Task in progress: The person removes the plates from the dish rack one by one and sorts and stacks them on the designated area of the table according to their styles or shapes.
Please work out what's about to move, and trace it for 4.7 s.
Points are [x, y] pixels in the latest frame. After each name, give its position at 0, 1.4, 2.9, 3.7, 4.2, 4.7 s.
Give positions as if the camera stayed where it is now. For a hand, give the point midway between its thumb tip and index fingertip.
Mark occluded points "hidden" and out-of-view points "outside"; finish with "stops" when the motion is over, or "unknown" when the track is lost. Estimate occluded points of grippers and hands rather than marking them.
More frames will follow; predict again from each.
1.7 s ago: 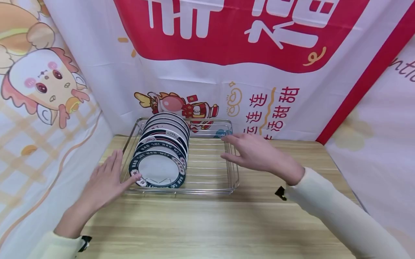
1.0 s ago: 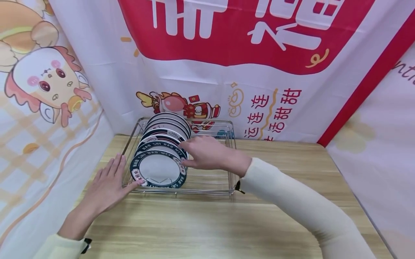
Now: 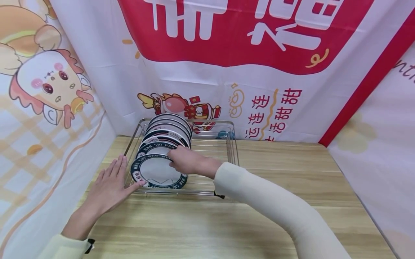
white plate with lettered teal rim: [159, 172] [170, 156] [259, 119] [263, 135] [260, 143] [258, 147]
right hand: [166, 164] [183, 152] [269, 118] [272, 137] [268, 143] [266, 149]

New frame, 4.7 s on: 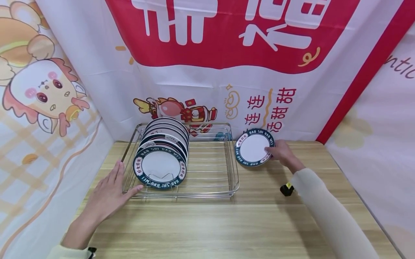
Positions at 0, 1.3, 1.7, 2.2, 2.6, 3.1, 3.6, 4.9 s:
right hand: [263, 148] [260, 161] [260, 162] [262, 162] [267, 157] [259, 145] [241, 135] [176, 154]

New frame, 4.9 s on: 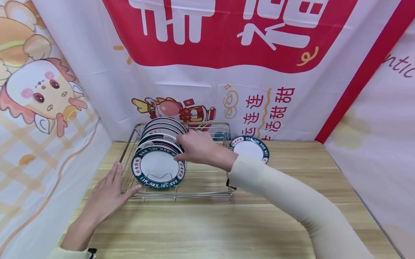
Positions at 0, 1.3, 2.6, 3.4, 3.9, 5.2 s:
white plate with lettered teal rim: [159, 168] [158, 169] [160, 164] [192, 127] [228, 114] [262, 137]
right hand: [175, 154] [162, 160] [170, 159] [202, 126] [235, 113] [269, 137]

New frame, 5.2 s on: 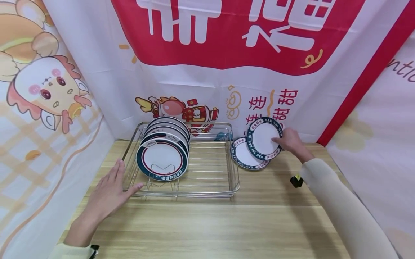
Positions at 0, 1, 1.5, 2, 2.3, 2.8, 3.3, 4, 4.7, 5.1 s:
white plate with lettered teal rim: [265, 138] [262, 149] [256, 151] [252, 152] stops
right hand: [272, 139] [271, 153] [264, 159] [261, 163] [260, 163] [263, 162] [261, 153] [231, 144] [189, 143] [175, 150]

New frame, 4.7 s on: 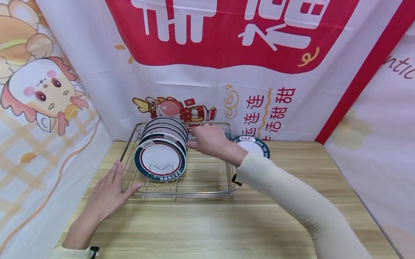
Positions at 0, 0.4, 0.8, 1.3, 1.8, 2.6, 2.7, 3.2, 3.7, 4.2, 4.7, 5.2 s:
teal-rimmed plate with red ring: [160, 160] [160, 161] [160, 161] [159, 161] [158, 163] [159, 151] [160, 150] [182, 123] [222, 107] [253, 111] [266, 129] [268, 140]
right hand: [187, 143] [173, 151] [167, 149] [167, 151] [169, 154] [174, 148] [175, 146] [200, 128] [235, 111] [263, 115] [275, 133] [278, 141]

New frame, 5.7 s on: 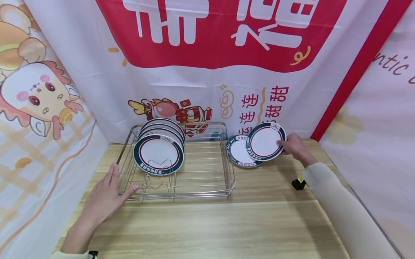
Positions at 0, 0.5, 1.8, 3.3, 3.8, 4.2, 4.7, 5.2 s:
teal-rimmed plate with red ring: [267, 141] [274, 143] [290, 148] [294, 155] stops
right hand: [276, 143] [284, 145] [298, 154] [305, 166] [308, 167] [300, 150] [250, 130] [202, 128]

